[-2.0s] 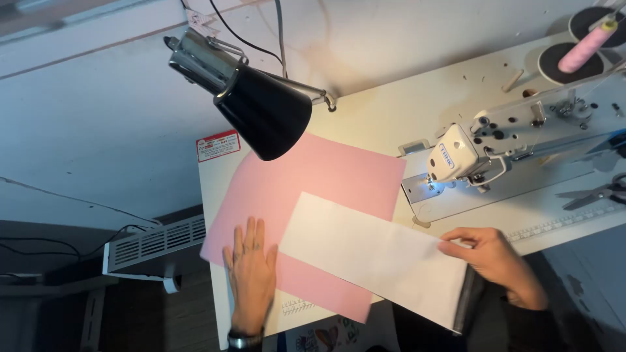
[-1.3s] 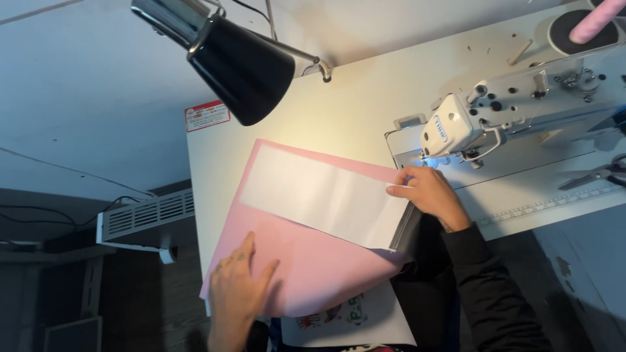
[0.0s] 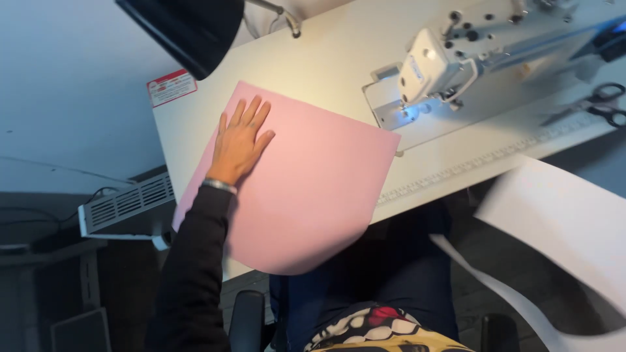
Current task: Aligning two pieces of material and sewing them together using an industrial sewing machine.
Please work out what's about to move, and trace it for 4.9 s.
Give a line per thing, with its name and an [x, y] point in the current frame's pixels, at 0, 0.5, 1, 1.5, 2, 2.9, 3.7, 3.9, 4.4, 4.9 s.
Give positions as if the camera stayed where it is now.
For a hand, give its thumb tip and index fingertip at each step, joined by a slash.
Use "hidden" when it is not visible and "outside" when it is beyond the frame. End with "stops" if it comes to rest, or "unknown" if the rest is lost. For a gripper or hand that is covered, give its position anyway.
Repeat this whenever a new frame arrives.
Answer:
pink square fabric sheet: [289, 186] [294, 145] [319, 130] [320, 130] [314, 139] stops
white and black stitched fabric strip: [381, 221] [426, 236] [471, 251] [462, 245] [455, 236] [463, 238] [459, 244] [462, 249] stops
left hand: [271, 132]/[263, 102] [309, 158]/[284, 119] [322, 164]/[309, 116] [324, 156]/[313, 112] [299, 162]/[285, 126] [283, 174]/[270, 139] [288, 168]/[280, 131] stops

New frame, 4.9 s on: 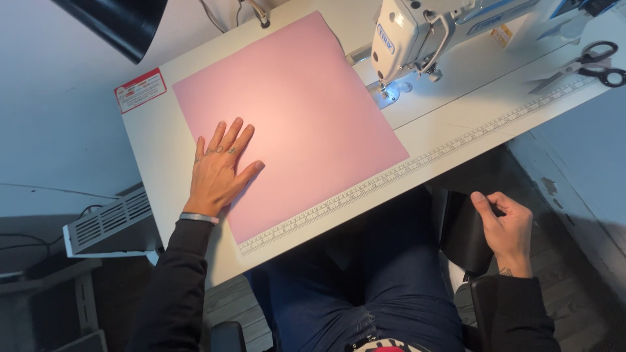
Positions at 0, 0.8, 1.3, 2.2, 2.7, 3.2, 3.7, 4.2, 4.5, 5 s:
pink square fabric sheet: [284, 122] [284, 122] [284, 122] [284, 122] [284, 122] [284, 122] [284, 122] [274, 185] [284, 183] [290, 179]
white and black stitched fabric strip: [462, 231] [500, 229] [468, 280] [379, 271] [414, 249] [356, 156] [330, 128] [334, 167] [340, 157] [347, 154]
left hand: [262, 165]/[251, 128] [264, 166]/[252, 128] [437, 279]/[454, 206] [430, 271]/[428, 254] [288, 190]/[288, 178] [301, 23]/[296, 25] [299, 6]/outside [254, 82]/[241, 75] [239, 95]/[229, 95] [240, 98]/[233, 99]
right hand: [475, 196]/[479, 210] [548, 215]/[563, 220] [512, 252]/[520, 248] [464, 264]/[451, 239] [485, 239]/[478, 241] [392, 190]/[387, 183] [376, 168]/[386, 171] [394, 172]/[411, 168] [403, 148]/[417, 146] [410, 142]/[426, 138]

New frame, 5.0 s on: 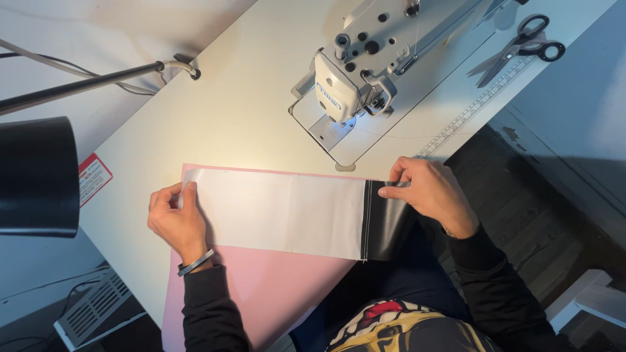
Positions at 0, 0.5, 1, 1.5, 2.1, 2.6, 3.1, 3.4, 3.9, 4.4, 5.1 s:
pink square fabric sheet: [274, 266] [273, 264] [273, 264] [274, 264] [270, 265] [268, 267] [269, 264] [256, 267] [257, 273] stops
left hand: [193, 186]/[186, 188] [193, 186]/[185, 189] [194, 187]/[187, 191] [193, 186]/[186, 191] [192, 187]/[186, 191] [192, 189]/[184, 191] [190, 187]/[183, 191] [188, 188]/[180, 191] [191, 187]/[182, 190] [188, 187]/[179, 192] [190, 183]/[170, 186]
right hand: [382, 191]/[396, 181] [384, 193]/[398, 183] [384, 194]/[387, 179] [385, 193]/[378, 182] [385, 192]/[376, 181] [380, 194]/[377, 183] [382, 191]/[379, 181] [378, 199]/[377, 188] [379, 199]/[375, 187] [377, 197]/[375, 185] [377, 203]/[374, 190]

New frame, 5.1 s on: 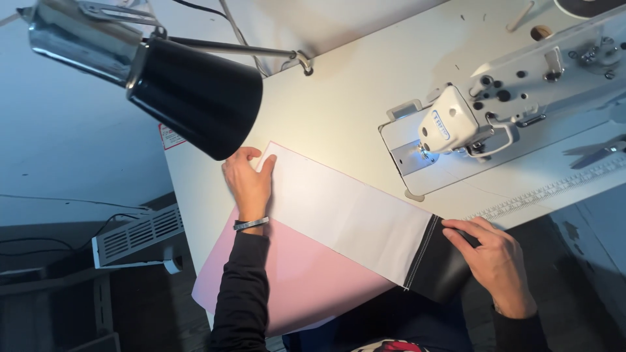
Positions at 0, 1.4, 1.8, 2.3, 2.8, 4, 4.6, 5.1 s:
pink square fabric sheet: [311, 256] [318, 226] [320, 238] [332, 248] [332, 254] stops
white and black stitched fabric strip: [377, 233] [373, 197] [377, 210] [386, 221] [386, 225] [393, 229] stops
left hand: [272, 158]/[255, 154] [270, 134]/[263, 135] [267, 147]/[263, 148] [274, 151]/[268, 153] [265, 158]/[259, 159] [279, 157]/[268, 156] stops
right hand: [446, 234]/[446, 221] [429, 193]/[442, 190] [432, 200]/[442, 193] [420, 201]/[430, 191] [419, 206]/[428, 198] [443, 228]/[454, 211] [458, 234]/[458, 222] [458, 234]/[459, 222]

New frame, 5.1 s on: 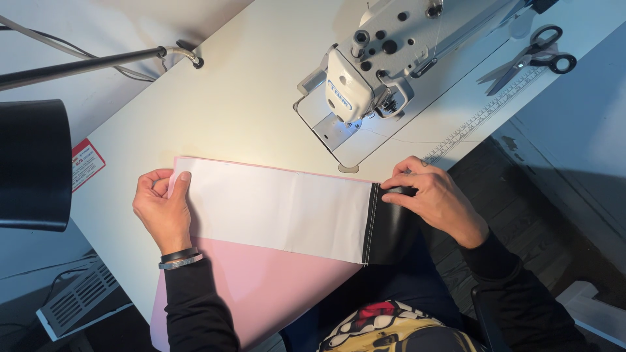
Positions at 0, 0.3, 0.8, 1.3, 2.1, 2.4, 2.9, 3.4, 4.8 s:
white and black stitched fabric strip: [325, 217] [324, 218] [323, 220] [324, 216] [320, 215] [321, 215] [319, 214] [311, 214] [313, 217]
right hand: [385, 201]/[383, 187] [384, 200]/[383, 187] [382, 196]/[381, 184] [380, 195]/[379, 183] [375, 191]/[380, 181] [372, 190]/[377, 181] [328, 187]/[329, 167] [310, 183]/[319, 175] [304, 190]/[314, 177]

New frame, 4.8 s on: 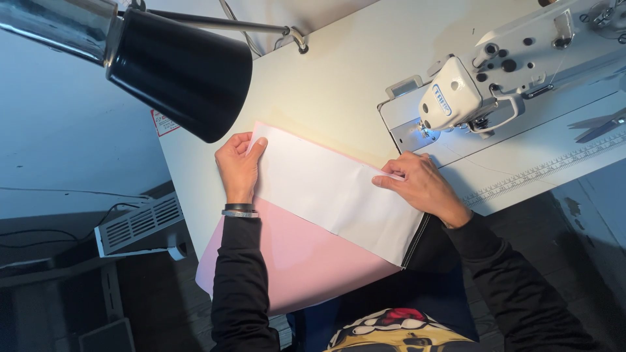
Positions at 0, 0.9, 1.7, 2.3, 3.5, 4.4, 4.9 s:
white and black stitched fabric strip: [372, 209] [371, 210] [371, 211] [371, 211] [367, 211] [364, 218] [375, 225]
left hand: [262, 141]/[257, 134] [263, 139]/[257, 135] [262, 140]/[256, 135] [262, 139]/[257, 134] [257, 136]/[257, 133] [278, 136]/[273, 135] [297, 135]/[291, 136]
right hand: [374, 182]/[384, 174] [375, 188]/[386, 169] [379, 180]/[389, 178] [379, 177]/[389, 177] [333, 158]/[342, 156] [350, 168]/[362, 172] [370, 181]/[378, 182]

